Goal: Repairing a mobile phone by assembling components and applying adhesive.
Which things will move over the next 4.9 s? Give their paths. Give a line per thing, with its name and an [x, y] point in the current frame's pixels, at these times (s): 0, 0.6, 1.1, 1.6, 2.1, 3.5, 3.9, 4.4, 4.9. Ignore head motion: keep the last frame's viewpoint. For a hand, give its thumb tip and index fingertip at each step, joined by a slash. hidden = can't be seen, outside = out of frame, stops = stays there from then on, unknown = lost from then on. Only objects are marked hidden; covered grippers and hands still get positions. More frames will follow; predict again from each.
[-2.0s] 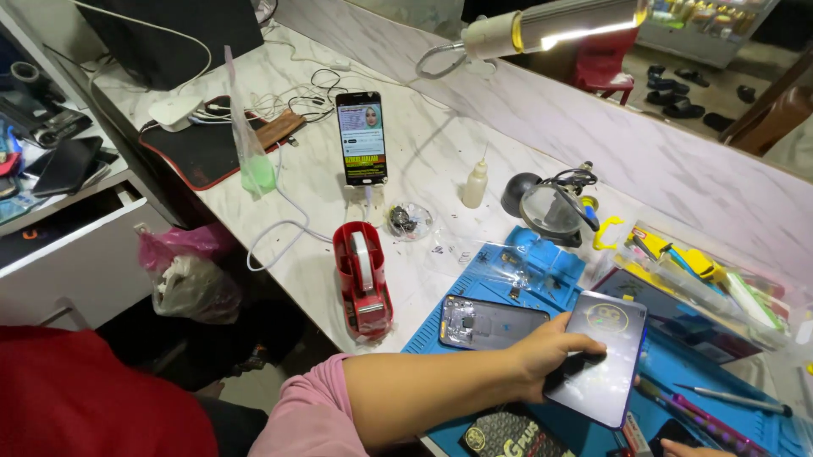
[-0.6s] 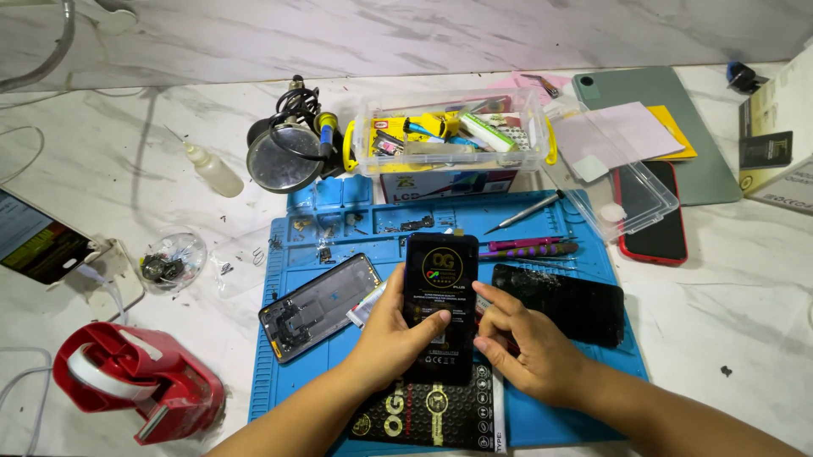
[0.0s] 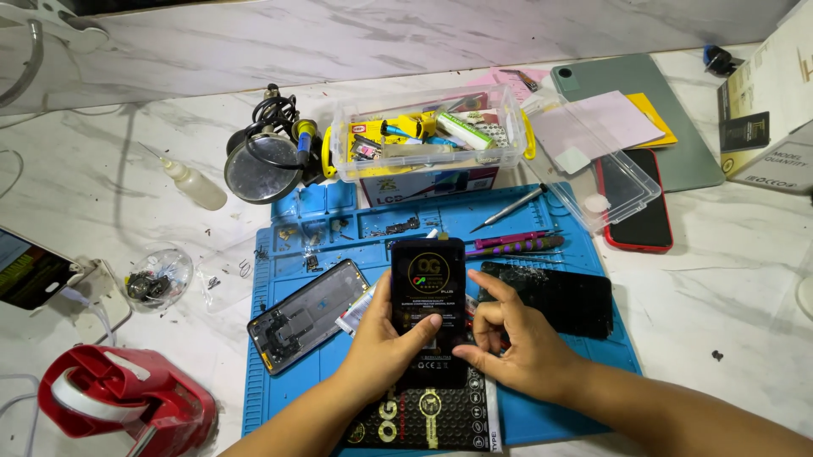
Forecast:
purple phone with new black screen: [428, 311] [431, 331] [427, 319] [460, 257] [426, 346] [427, 282] [414, 292] [418, 345] [429, 347]
red tape dispenser: [124, 400] [124, 400] [124, 400] [124, 400] [124, 400] [119, 413] stops
strip of clear tape: hidden hidden hidden hidden hidden [183, 430] outside [482, 303] [464, 307]
left hand: [438, 315]/[419, 265] [455, 349]/[433, 279] [429, 314]/[418, 271] [339, 314]/[432, 284] [439, 326]/[458, 311] [416, 272]/[426, 257] [412, 281]/[434, 279] [414, 323]/[449, 311] [430, 330]/[452, 320]
right hand: [460, 356]/[473, 272] [460, 372]/[474, 321] [463, 332]/[468, 310] [532, 259]/[526, 251] [395, 269]/[385, 244] [175, 443]/[197, 436] outside [492, 313]/[502, 331] [468, 318]/[475, 328]

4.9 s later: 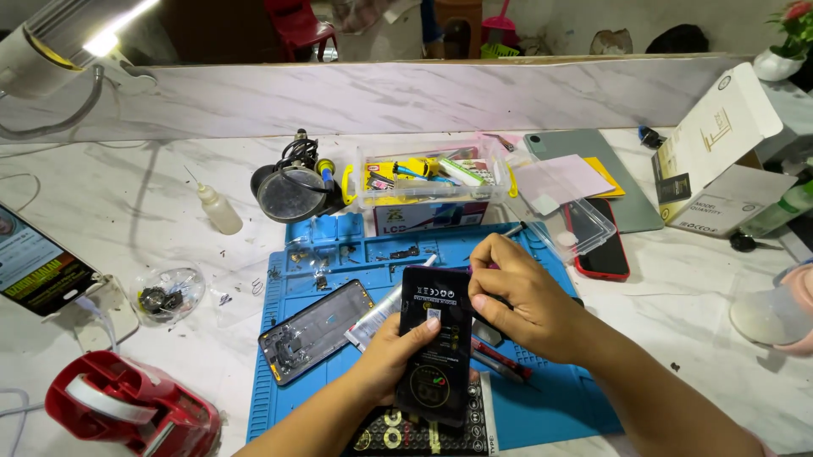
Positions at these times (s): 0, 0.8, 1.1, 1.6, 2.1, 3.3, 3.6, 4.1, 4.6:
purple phone with new black screen: [434, 343] [436, 346] [449, 374] [484, 423] [464, 408] [460, 383] [466, 379] [446, 342] [436, 346]
strip of clear tape: [471, 289] [478, 305] [482, 331] [488, 382] [490, 383] hidden hidden hidden hidden
left hand: [437, 324]/[453, 322] [445, 343]/[457, 336] [457, 386]/[471, 359] [477, 434]/[485, 425] [462, 401]/[478, 380] [472, 384]/[470, 354] [471, 388]/[470, 355] [454, 347]/[446, 347] [445, 332]/[452, 331]
right hand: [476, 294]/[479, 309] [475, 313]/[486, 316] [482, 340]/[486, 351] [498, 412]/[479, 382] [524, 428]/[498, 391] [472, 402]/[457, 377] [467, 394]/[461, 380] [464, 352]/[450, 294] [463, 309]/[445, 281]

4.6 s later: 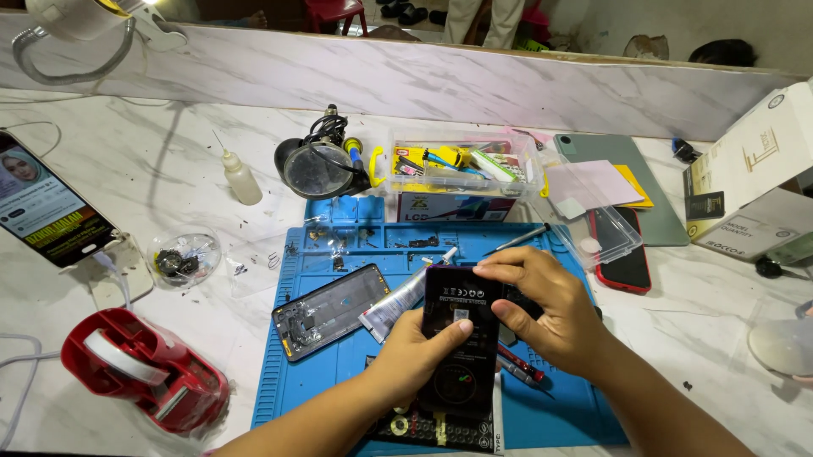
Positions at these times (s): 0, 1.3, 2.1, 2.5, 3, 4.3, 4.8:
purple phone with new black screen: [460, 338] [437, 265] [439, 270] [426, 274] [426, 294] [434, 313] [431, 319]
strip of clear tape: hidden hidden [212, 375] [227, 368] [488, 286] [474, 335] [467, 322]
left hand: [468, 324]/[473, 324] [395, 242]/[437, 244] [424, 250]/[456, 259] [415, 264]/[424, 258] [427, 280]/[436, 276] [436, 301]/[435, 296] [434, 306]/[441, 297]
right hand: [497, 303]/[479, 273] [168, 398]/[186, 387] [213, 385]/[236, 379] [223, 378]/[247, 379] [498, 291]/[507, 312] [474, 351]/[483, 352] [441, 356]/[423, 319]

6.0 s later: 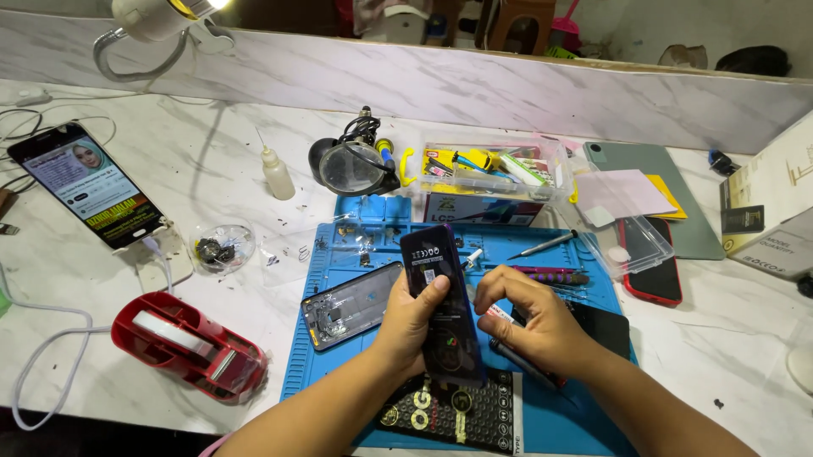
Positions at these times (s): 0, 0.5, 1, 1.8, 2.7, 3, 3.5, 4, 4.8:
purple phone with new black screen: [443, 306] [429, 284] [448, 293] [442, 292] [432, 285] [431, 287] [442, 292] [457, 311] [381, 256]
left hand: [447, 276]/[442, 272] [437, 269]/[422, 257] [457, 298]/[448, 255] [449, 291]/[448, 270] [436, 283]/[432, 261] [441, 285]/[436, 263] [443, 286]/[440, 262] [453, 280]/[477, 261] [345, 231]/[391, 207]
right hand: [473, 319]/[483, 315] [485, 307]/[474, 287] [477, 312]/[487, 310] [478, 315]/[496, 313] [472, 309]/[472, 300] [469, 308]/[471, 307] [483, 293]/[493, 302] [528, 262]/[532, 265] [483, 303]/[469, 297]

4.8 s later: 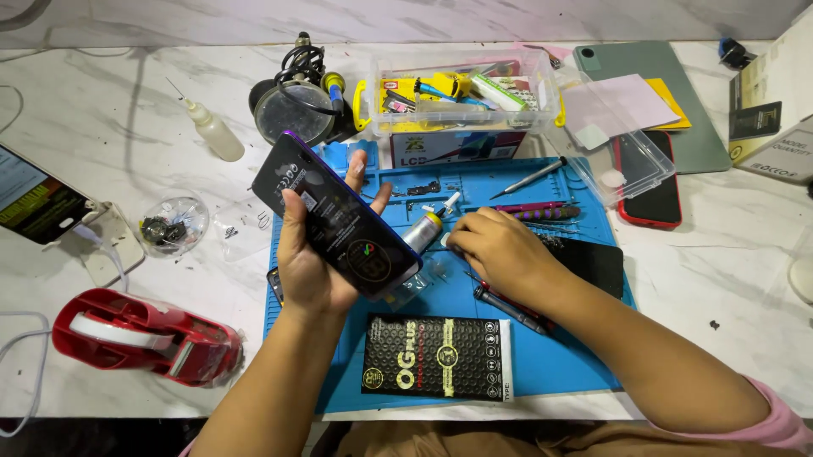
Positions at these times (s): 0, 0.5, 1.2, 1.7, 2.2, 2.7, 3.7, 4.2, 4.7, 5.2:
purple phone with new black screen: [337, 216] [353, 223] [346, 220] [375, 233] [383, 240] [385, 241] [384, 241] [392, 247] [399, 251] [404, 237]
small SIM card tray: hidden hidden [449, 240] [459, 248] [458, 278] [460, 287] [455, 287] hidden hidden hidden
left hand: [286, 193]/[342, 156] [309, 195]/[353, 179] [303, 193]/[343, 180] [344, 200]/[374, 185] [353, 208]/[381, 195] [357, 207]/[383, 197] [354, 211]/[378, 202] [369, 217]/[385, 215] [374, 214]/[399, 218] [379, 201]/[396, 206]
right hand: [465, 249]/[450, 245] [455, 255]/[462, 240] [459, 247]/[456, 240] [471, 245]/[465, 244] [476, 274]/[475, 271] [473, 284]/[473, 278] [459, 284]/[459, 277] [450, 303]/[453, 290] [450, 299]/[449, 289] [456, 288]/[449, 293]

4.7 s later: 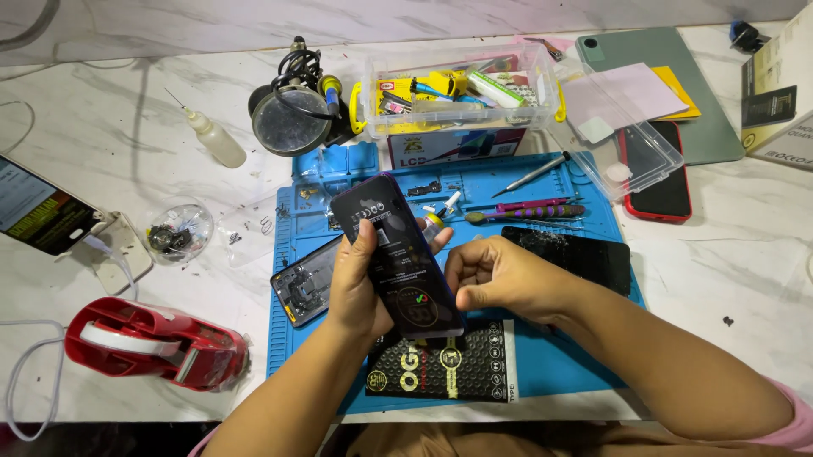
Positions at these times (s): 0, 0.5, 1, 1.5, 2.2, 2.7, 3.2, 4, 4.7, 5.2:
purple phone with new black screen: [398, 256] [405, 240] [406, 235] [373, 245] [391, 233] [395, 237] [434, 271] [429, 271] [438, 306] [401, 265]
red tape dispenser: [155, 343] [155, 343] [155, 343] [153, 359] [166, 351] stops
strip of clear tape: hidden hidden hidden hidden [217, 355] [227, 403] [488, 243] [467, 265] [475, 294] hidden
left hand: [371, 220]/[396, 223] [378, 205]/[396, 208] [378, 196]/[420, 193] [332, 199]/[369, 213] [363, 197]/[392, 199] [378, 202]/[400, 197] [433, 237]/[437, 235] [427, 239]/[429, 245] [434, 274]/[447, 264] [385, 238]/[407, 221]
right hand: [452, 302]/[452, 291] [455, 293]/[449, 298] [193, 376]/[200, 325] [178, 374]/[183, 369] [220, 365]/[242, 356] [225, 418]/[255, 396] [494, 248]/[510, 270] [467, 272]/[492, 274] [471, 306]/[479, 317] [457, 253]/[439, 282]

